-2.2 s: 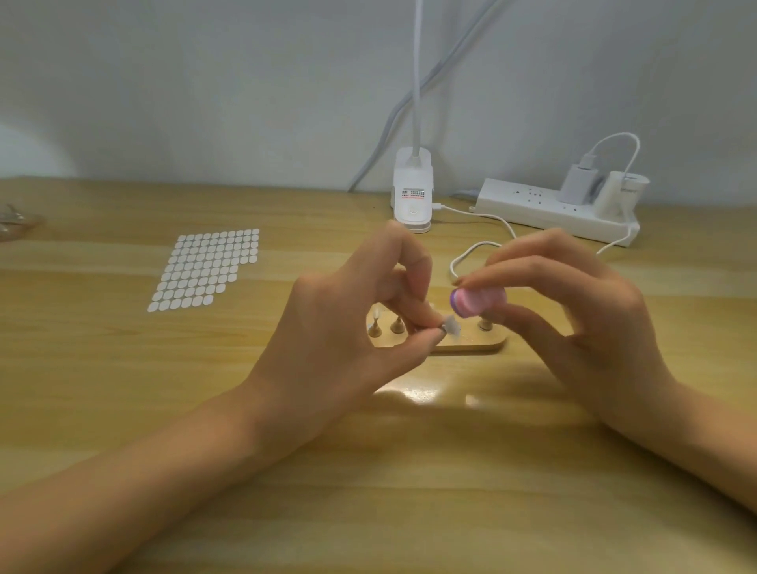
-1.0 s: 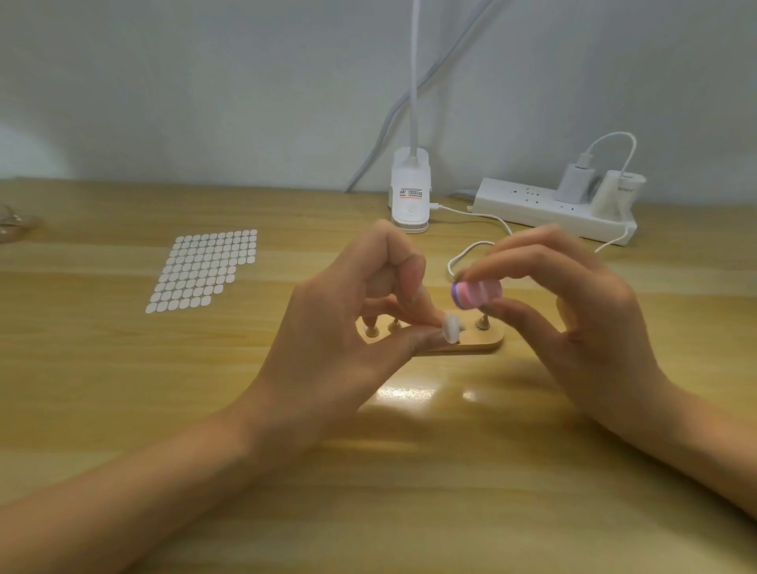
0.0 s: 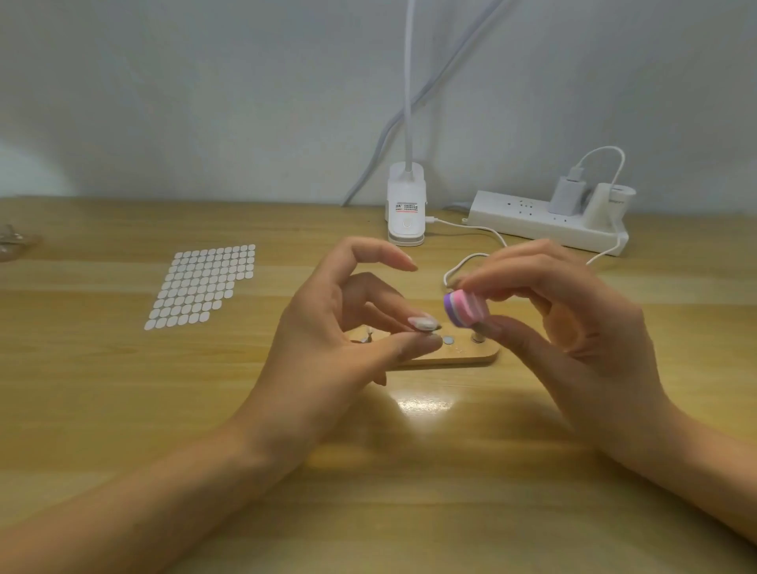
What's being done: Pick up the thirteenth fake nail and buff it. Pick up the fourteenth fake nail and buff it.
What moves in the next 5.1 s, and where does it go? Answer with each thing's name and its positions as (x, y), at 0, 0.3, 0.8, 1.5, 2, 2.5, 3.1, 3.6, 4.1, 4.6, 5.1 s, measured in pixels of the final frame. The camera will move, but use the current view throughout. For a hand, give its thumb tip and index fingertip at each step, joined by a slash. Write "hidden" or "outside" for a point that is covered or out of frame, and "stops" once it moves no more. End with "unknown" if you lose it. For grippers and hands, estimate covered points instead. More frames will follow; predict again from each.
pink and purple nail buffer: (465, 308) (464, 309) (454, 326) (452, 326) (459, 318) (459, 321) (450, 334) (445, 356) (500, 259) (522, 251) (535, 247)
fake nail on metal holder: (423, 323) (432, 326) (421, 305) (425, 328) (439, 344) (441, 343) hidden hidden (430, 314) (456, 324) (454, 329)
left hand: (454, 338)/(419, 262) (459, 332)/(415, 267) (433, 324)/(396, 234) (454, 330)/(411, 263) (468, 338)/(411, 286) (459, 341)/(410, 292) (465, 335)/(412, 291) (465, 343)/(405, 290) (449, 315)/(412, 262) (461, 326)/(495, 253) (487, 319)/(510, 258)
right hand: (471, 312)/(462, 287) (467, 308)/(455, 285) (458, 326)/(447, 299) (454, 321)/(447, 305) (460, 315)/(450, 301) (462, 315)/(452, 299) (457, 321)/(440, 304) (458, 331)/(440, 313) (496, 266)/(494, 249) (528, 247)/(516, 238) (534, 248)/(531, 230)

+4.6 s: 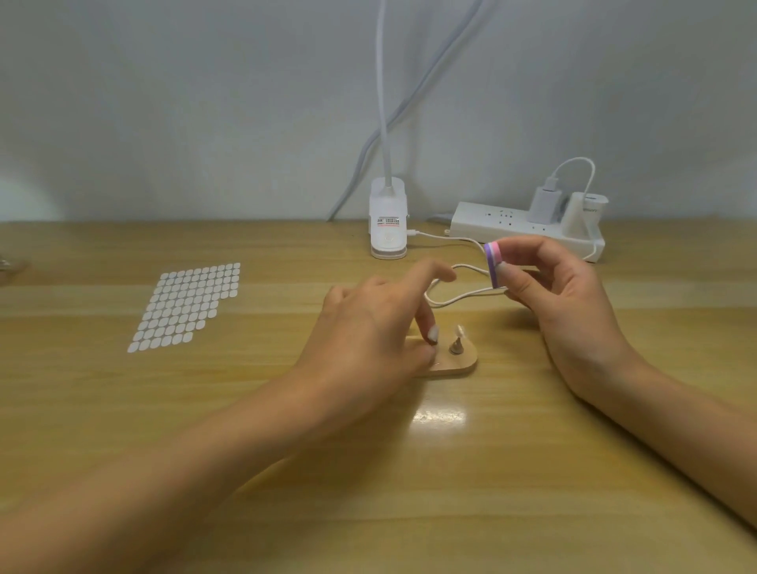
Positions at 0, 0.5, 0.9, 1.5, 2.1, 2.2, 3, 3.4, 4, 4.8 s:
pink and purple nail buffer: (493, 264) (509, 258) (510, 259) (502, 260) (497, 263) (498, 263) (422, 334) (419, 337) (393, 389) (409, 347)
fake nail on metal holder: (458, 342) (458, 342) (458, 342) (458, 342) (458, 342) (461, 336) (404, 346) (408, 356) (405, 358) (400, 360)
left hand: (438, 339)/(467, 267) (464, 331)/(482, 270) (463, 350)/(470, 257) (449, 340)/(449, 274) (470, 352)/(477, 262) (471, 337)/(489, 261) (402, 350)/(384, 277) (408, 363)/(385, 288) (414, 361)/(376, 302) (408, 360)/(379, 302)
right hand: (498, 260)/(489, 250) (508, 259)/(505, 242) (509, 258)/(506, 241) (504, 260)/(500, 245) (501, 262)/(492, 248) (503, 262)/(494, 247) (431, 334)/(425, 296) (430, 343)/(416, 314) (415, 367)/(395, 348) (422, 346)/(403, 324)

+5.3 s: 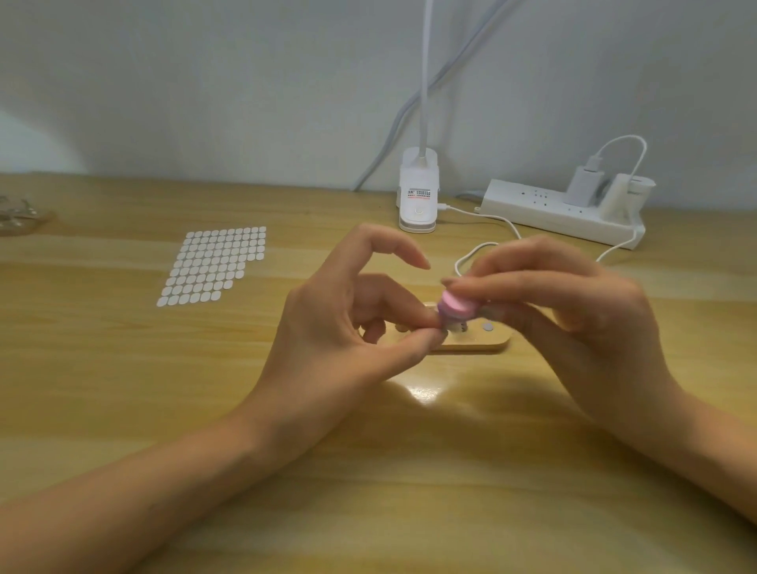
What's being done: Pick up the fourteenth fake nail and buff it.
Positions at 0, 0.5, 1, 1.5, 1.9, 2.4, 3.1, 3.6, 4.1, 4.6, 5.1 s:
pink and purple nail buffer: (458, 305) (458, 310) (448, 336) (446, 342) (447, 333) (442, 344) (441, 345) (439, 348) (477, 288) (450, 336) (457, 314)
left hand: (452, 331)/(425, 266) (446, 328)/(412, 267) (447, 331)/(413, 267) (466, 344)/(414, 277) (456, 333)/(408, 272) (451, 338)/(412, 278) (470, 354)/(418, 282) (459, 347)/(410, 285) (453, 335)/(430, 274) (473, 335)/(429, 265) (471, 333)/(425, 271)
right hand: (472, 310)/(450, 287) (470, 310)/(455, 288) (467, 317)/(451, 297) (469, 320)/(450, 300) (464, 321)/(444, 303) (464, 323)/(443, 305) (462, 322)/(441, 309) (460, 324)/(439, 308) (490, 295)/(472, 264) (461, 326)/(446, 302) (463, 318)/(448, 297)

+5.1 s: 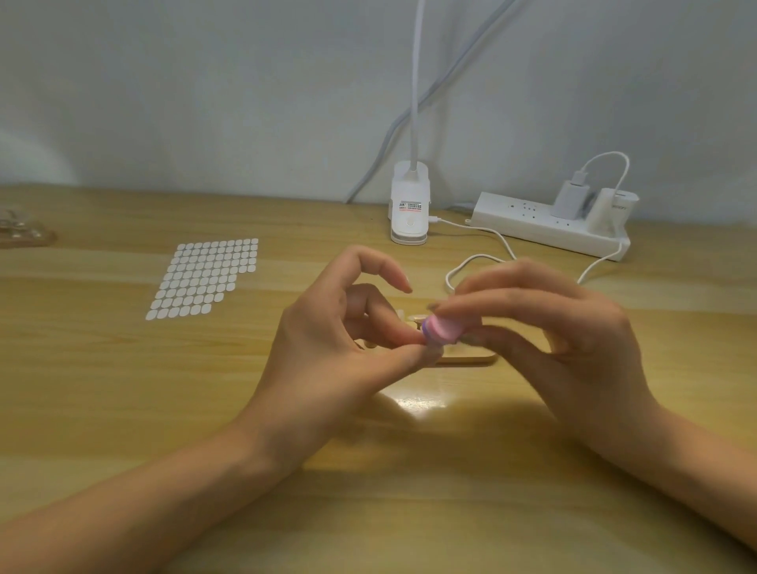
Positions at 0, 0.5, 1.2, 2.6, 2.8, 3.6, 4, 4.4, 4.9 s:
pink and purple nail buffer: (447, 328) (453, 317) (448, 328) (436, 344) (454, 325) (457, 318) (444, 345) (445, 340) (436, 353)
left hand: (461, 346)/(415, 285) (461, 359)/(417, 292) (451, 352)/(413, 295) (461, 342)/(414, 289) (458, 347)/(422, 276) (430, 346)/(404, 284) (441, 349)/(396, 292) (447, 341)/(390, 296) (437, 338)/(387, 296)

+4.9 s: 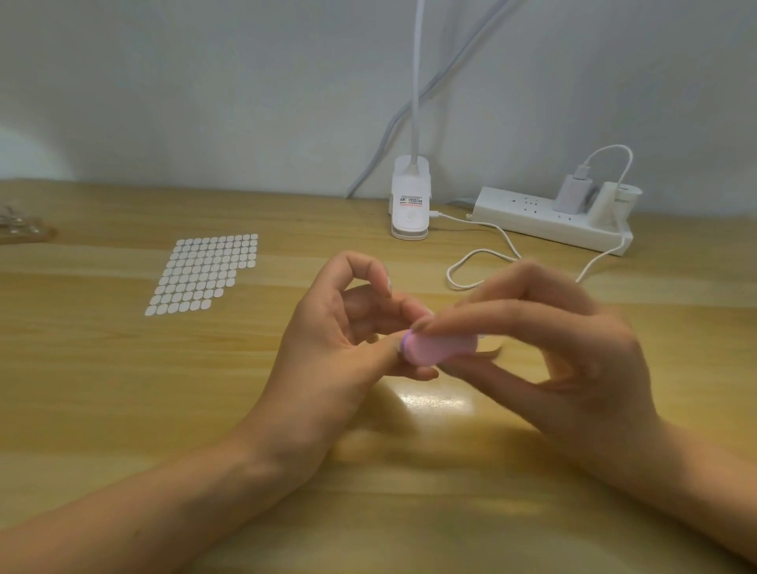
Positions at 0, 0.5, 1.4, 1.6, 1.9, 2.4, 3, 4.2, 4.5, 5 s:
pink and purple nail buffer: (438, 347) (439, 344) (435, 342) (449, 320) (440, 333) (456, 308) (475, 289) (477, 295) (474, 309) (477, 292)
left hand: (439, 332)/(388, 290) (436, 335)/(383, 288) (458, 330)/(392, 280) (450, 332)/(397, 275) (455, 328)/(397, 275) (442, 325)/(395, 272) (436, 330)/(395, 279) (439, 342)/(397, 289) (438, 342)/(401, 290) (435, 319)/(398, 260)
right hand: (451, 336)/(442, 299) (449, 335)/(446, 303) (460, 322)/(442, 290) (466, 311)/(449, 280) (464, 313)/(444, 289) (461, 307)/(448, 277) (466, 299)/(459, 274) (470, 305)/(462, 277) (468, 310)/(458, 285) (482, 303)/(471, 272)

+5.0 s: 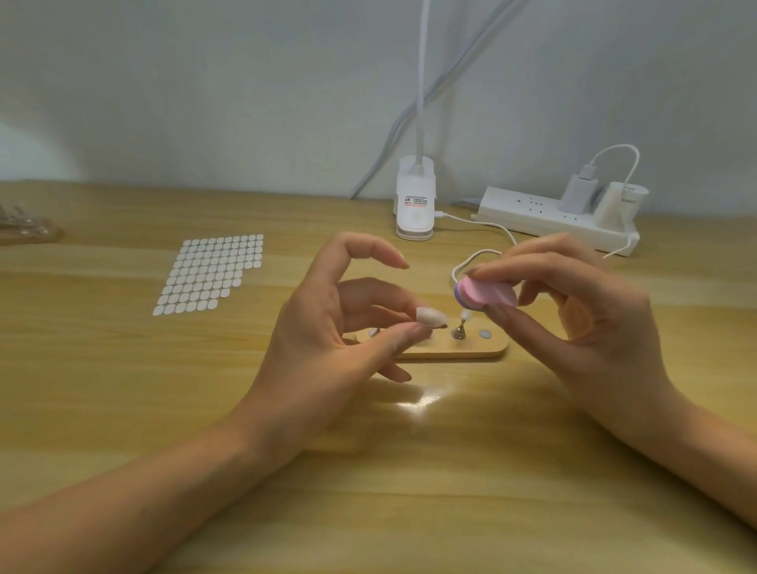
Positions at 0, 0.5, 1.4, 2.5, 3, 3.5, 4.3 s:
pink and purple nail buffer: (484, 292) (466, 316) (469, 311) (438, 348) (453, 336) (445, 351) (460, 322)
fake nail on metal holder: (431, 317) (436, 320) (434, 327) hidden hidden hidden (442, 340)
left hand: (442, 319)/(404, 260) (444, 336)/(414, 259) (437, 327)/(421, 254) (448, 330)/(423, 266) (447, 332)/(423, 265) (454, 333)/(425, 272) (459, 337)/(421, 278)
right hand: (489, 303)/(477, 273) (472, 324)/(460, 289) (470, 320)/(458, 289) (456, 338)/(434, 315) (460, 336)/(439, 311) (455, 341)/(438, 314) (464, 329)/(444, 299)

